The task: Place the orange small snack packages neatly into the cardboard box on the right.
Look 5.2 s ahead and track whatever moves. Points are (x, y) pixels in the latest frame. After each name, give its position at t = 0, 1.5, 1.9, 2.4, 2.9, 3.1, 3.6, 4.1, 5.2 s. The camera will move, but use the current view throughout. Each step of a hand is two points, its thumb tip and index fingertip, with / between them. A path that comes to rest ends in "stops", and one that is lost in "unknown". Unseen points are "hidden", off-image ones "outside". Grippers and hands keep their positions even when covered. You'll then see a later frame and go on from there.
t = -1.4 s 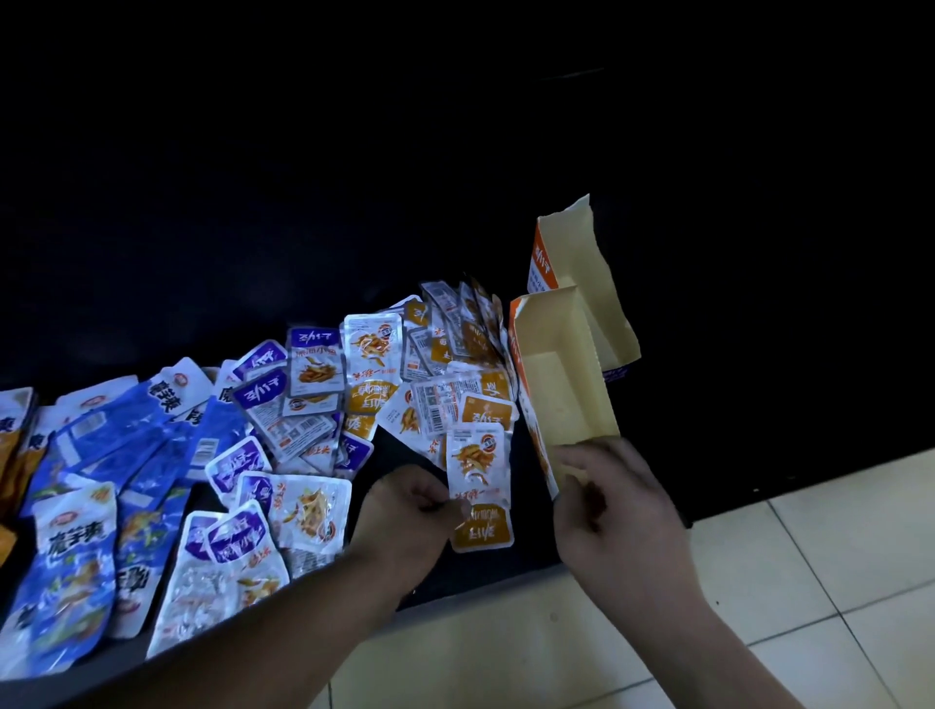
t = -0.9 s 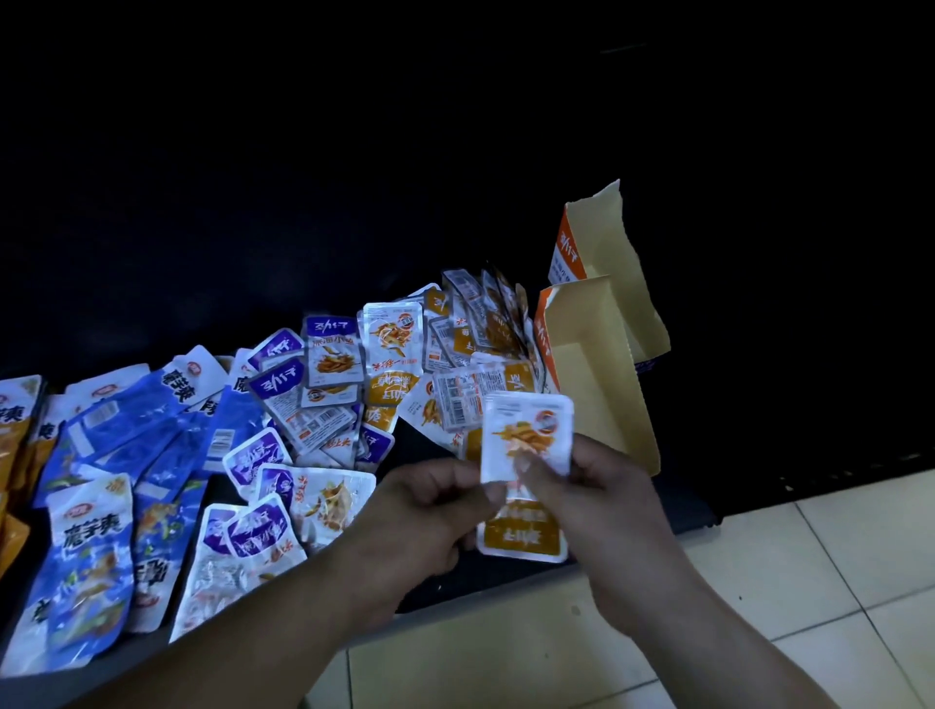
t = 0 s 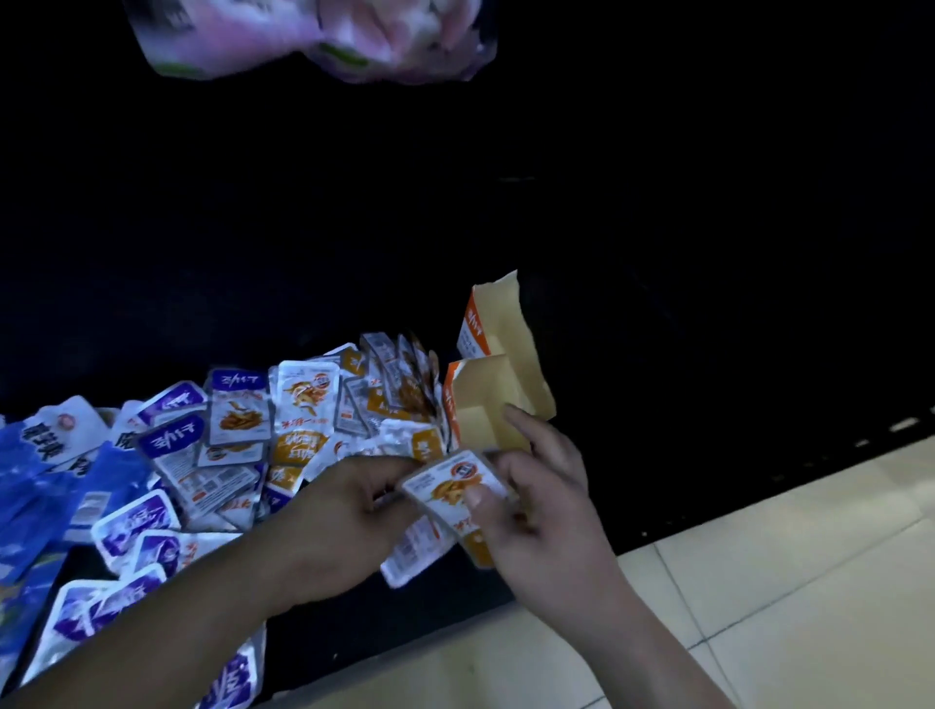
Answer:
stack of orange snack packets: (467, 501) (485, 493) (470, 504) (449, 529) (443, 570) (479, 533) (464, 551) (450, 562) (476, 544)
orange snack packet: hidden (379, 473) (427, 516) (396, 531) (408, 493) (415, 550) (427, 541) (454, 561) (479, 543)
orange snack packet: (388, 456) (388, 456) (388, 456) (388, 456) (388, 456) (388, 456) (388, 456) (388, 456) (385, 516)
left hand: (426, 498)/(453, 504) (364, 484)/(365, 491) (404, 575)/(446, 535) (417, 520)/(393, 455) (399, 507)/(409, 486) (416, 543)/(434, 522) (424, 537)/(436, 497) (449, 558)/(470, 507) (370, 507)/(374, 474)
right hand: (465, 487)/(486, 509) (496, 473)/(487, 461) (471, 466)/(458, 453) (431, 569)/(422, 485) (463, 553)/(427, 484) (467, 496)/(482, 441) (478, 508)/(460, 477) (447, 530)/(443, 483) (475, 509)/(479, 475)

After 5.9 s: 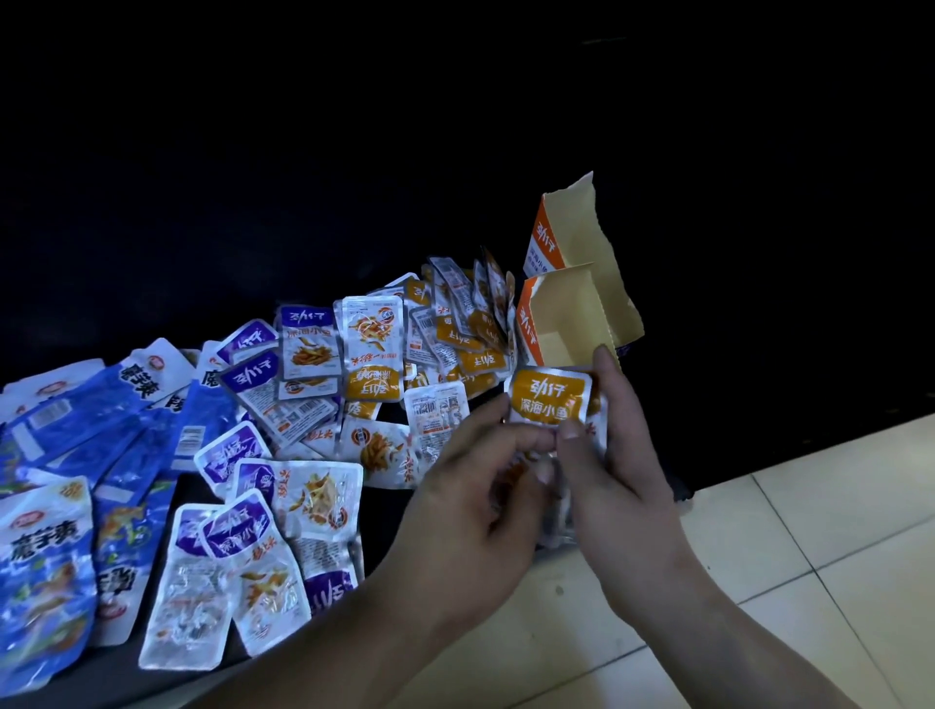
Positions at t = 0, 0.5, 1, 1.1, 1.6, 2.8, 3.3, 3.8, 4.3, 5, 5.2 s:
open orange cardboard box: (565, 325) (565, 325) (565, 325) (565, 325) (565, 325) (565, 325) (565, 325) (607, 313) (571, 395) (627, 470) (627, 470)
stack of orange snack packets: (555, 453) (585, 459) (560, 500) (571, 507) (605, 492) (592, 501) (617, 438) (658, 375) (632, 353) (603, 347) (606, 379)
orange snack packet: (549, 439) (585, 459) (560, 499) (570, 507) (605, 492) hidden hidden hidden hidden hidden hidden
orange snack packet: (437, 420) (436, 416) (496, 505) (502, 510) (494, 426) (594, 498) hidden hidden hidden hidden hidden
orange snack packet: (377, 452) (363, 442) (422, 473) (424, 470) (463, 512) (469, 439) (605, 439) (648, 383) (615, 366) hidden hidden
left hand: (539, 468)/(554, 434) (487, 477)/(478, 407) (492, 563)/(509, 474) (488, 565)/(506, 481) (459, 414)/(472, 425) (472, 440)/(480, 440) (596, 451)/(603, 394) (623, 392)/(619, 341) (559, 520)/(561, 517) (577, 389)/(548, 312) (582, 400)/(572, 315)
right hand: (574, 417)/(602, 348) (577, 425)/(625, 336) (556, 471)/(540, 427) (566, 476)/(548, 445) (601, 462)/(591, 435) (594, 477)/(597, 438) (641, 394)/(660, 319) (653, 364)/(670, 296) (634, 341)/(659, 280) (573, 374)/(625, 268) (581, 394)/(603, 297)

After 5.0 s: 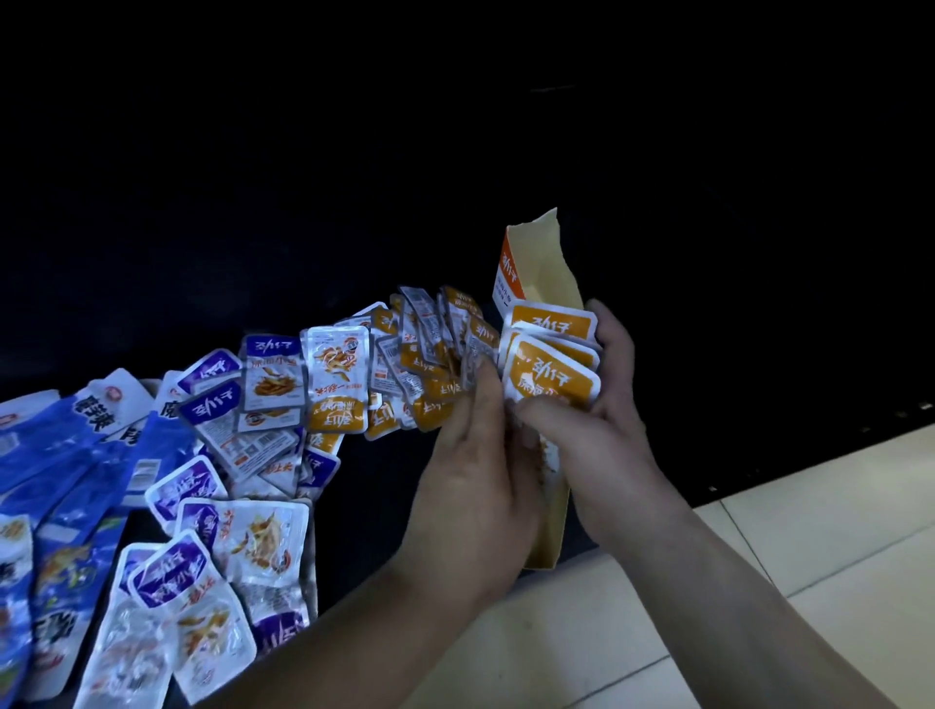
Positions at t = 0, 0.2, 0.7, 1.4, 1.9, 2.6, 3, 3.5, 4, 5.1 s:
open orange cardboard box: (546, 519) (546, 519) (546, 519) (546, 519) (518, 483) (561, 470) (556, 464) (547, 473) (517, 478) (520, 435)
stack of orange snack packets: (549, 383) (551, 416) (543, 435) (517, 447) (526, 419) (545, 395) (535, 397) (540, 402) (542, 389) (542, 389)
bunch of orange snack packets: (428, 355) (428, 355) (428, 355) (428, 355) (428, 355) (428, 355) (428, 355) (428, 355) (428, 355) (407, 358)
left hand: (526, 424)/(500, 348) (532, 436)/(522, 351) (534, 466)/(516, 373) (500, 492)/(482, 388) (478, 487)/(475, 422) (550, 425)/(542, 380) (541, 442)/(540, 402) (510, 449)/(517, 416) (491, 509)/(508, 480) (366, 387)/(376, 380)
right hand: (525, 409)/(573, 305) (530, 430)/(552, 333) (531, 450)/(521, 355) (517, 461)/(512, 370) (526, 423)/(572, 311) (542, 413)/(555, 342) (543, 390)/(554, 336) (548, 397)/(591, 325) (455, 396)/(451, 365) (451, 318)/(463, 291)

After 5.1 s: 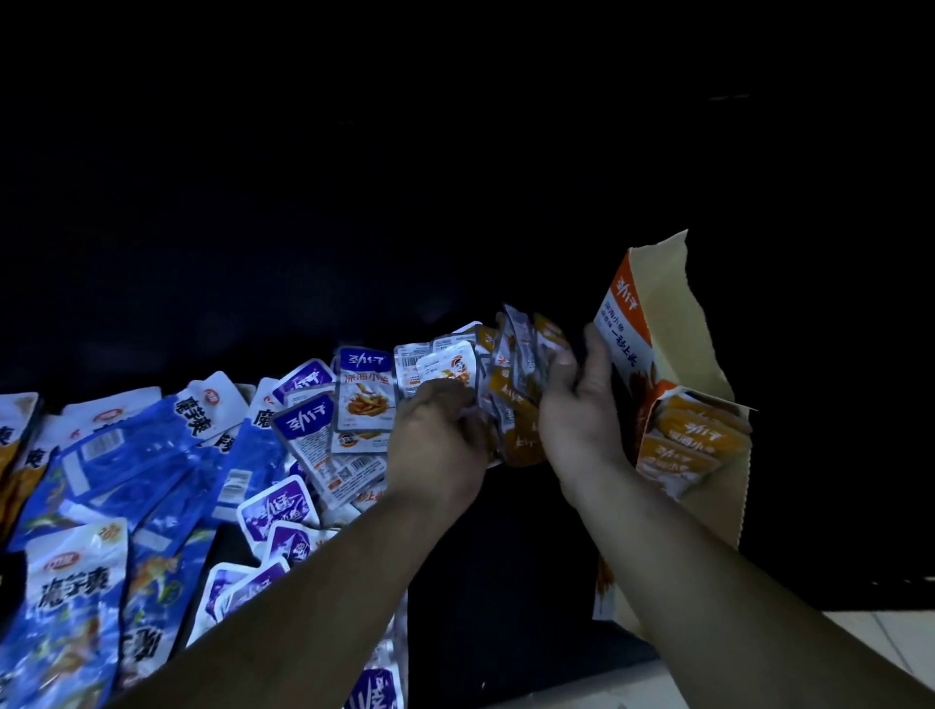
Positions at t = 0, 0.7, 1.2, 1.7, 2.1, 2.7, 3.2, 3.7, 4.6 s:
bunch of orange snack packets: (514, 387) (518, 405) (498, 445) (505, 545) (543, 531) (565, 556) (540, 546) (566, 563) (607, 606)
left hand: (466, 415)/(475, 408) (466, 413)/(452, 371) (468, 449)/(431, 363) (466, 552)/(464, 445) (495, 556)/(501, 456) (537, 538)/(491, 464) (517, 528)/(542, 510) (524, 562)/(541, 516) (595, 615)/(582, 582)
right hand: (571, 349)/(582, 319) (514, 387)/(534, 361) (496, 425)/(517, 410) (507, 563)/(521, 500) (569, 545)/(619, 459) (611, 559)/(634, 495) (592, 585)/(583, 580) (616, 595)/(630, 502) (634, 616)/(637, 570)

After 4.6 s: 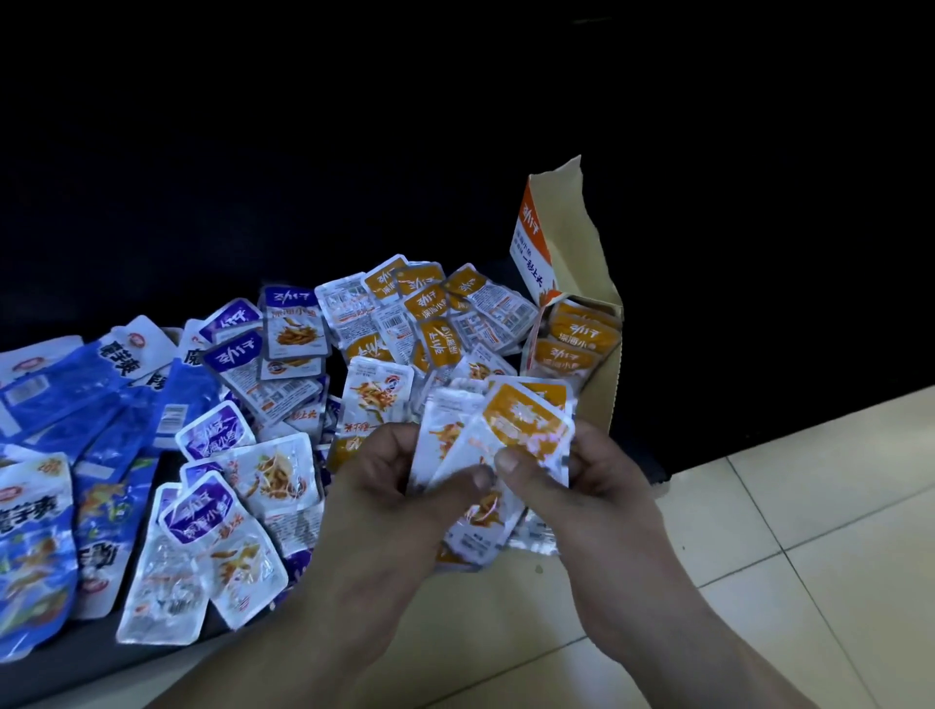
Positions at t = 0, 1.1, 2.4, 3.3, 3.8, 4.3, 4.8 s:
bunch of orange snack packets: (494, 468) (520, 475) (557, 483) (562, 482) (603, 379) (572, 377) (573, 374)
left hand: (478, 469)/(469, 447) (418, 430)/(395, 354) (518, 509)/(512, 420) (512, 508)/(531, 477) (565, 428)/(575, 393) (536, 472)/(514, 381) (501, 447)/(500, 410)
right hand: (506, 465)/(509, 432) (544, 434)/(527, 417) (551, 429)/(583, 346) (584, 450)/(576, 395) (597, 363)/(601, 312) (572, 381)/(575, 333) (580, 379)/(624, 322)

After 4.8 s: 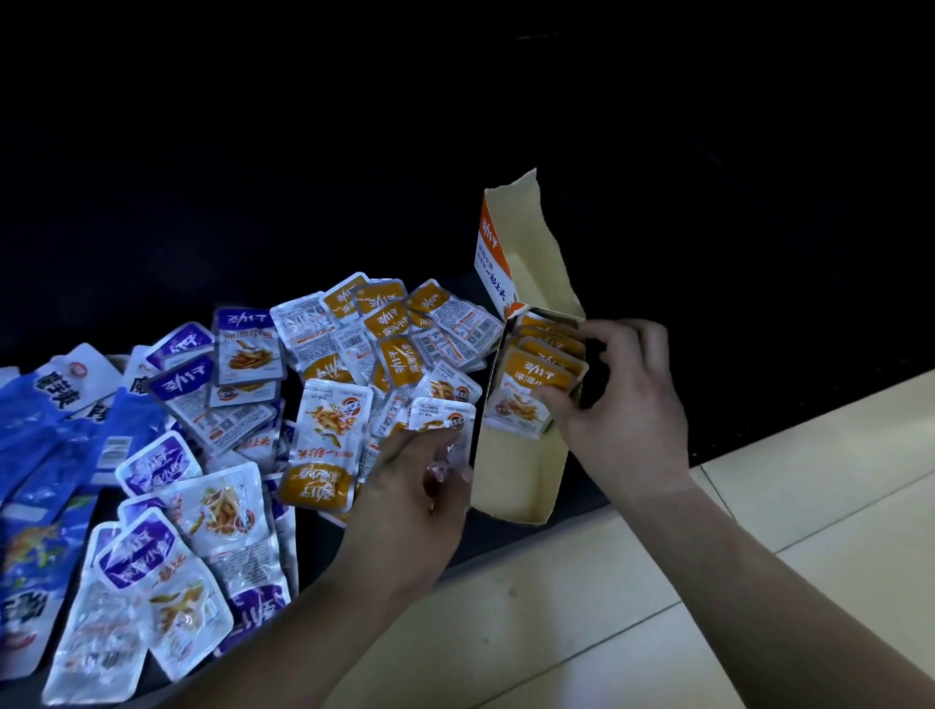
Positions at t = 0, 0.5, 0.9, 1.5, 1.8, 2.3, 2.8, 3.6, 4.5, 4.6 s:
bunch of orange snack packets: (374, 436) (374, 436) (376, 444) (390, 453) (380, 454) (374, 446) (360, 472) (371, 486) (383, 486) (375, 489)
left hand: (460, 467)/(459, 429) (347, 480)/(348, 444) (372, 478)/(384, 460) (381, 440)/(380, 395) (394, 450)/(384, 375) (384, 426)/(345, 338) (386, 457)/(400, 381) (381, 449)/(414, 445) (373, 506)/(388, 455) (375, 482)/(383, 441)
right hand: (539, 394)/(580, 334) (382, 488)/(392, 448) (397, 478)/(402, 446) (418, 474)/(394, 421) (418, 482)/(404, 417) (410, 467)/(413, 385) (377, 475)/(363, 355) (414, 458)/(408, 471) (471, 432)/(472, 411) (456, 438)/(451, 411)

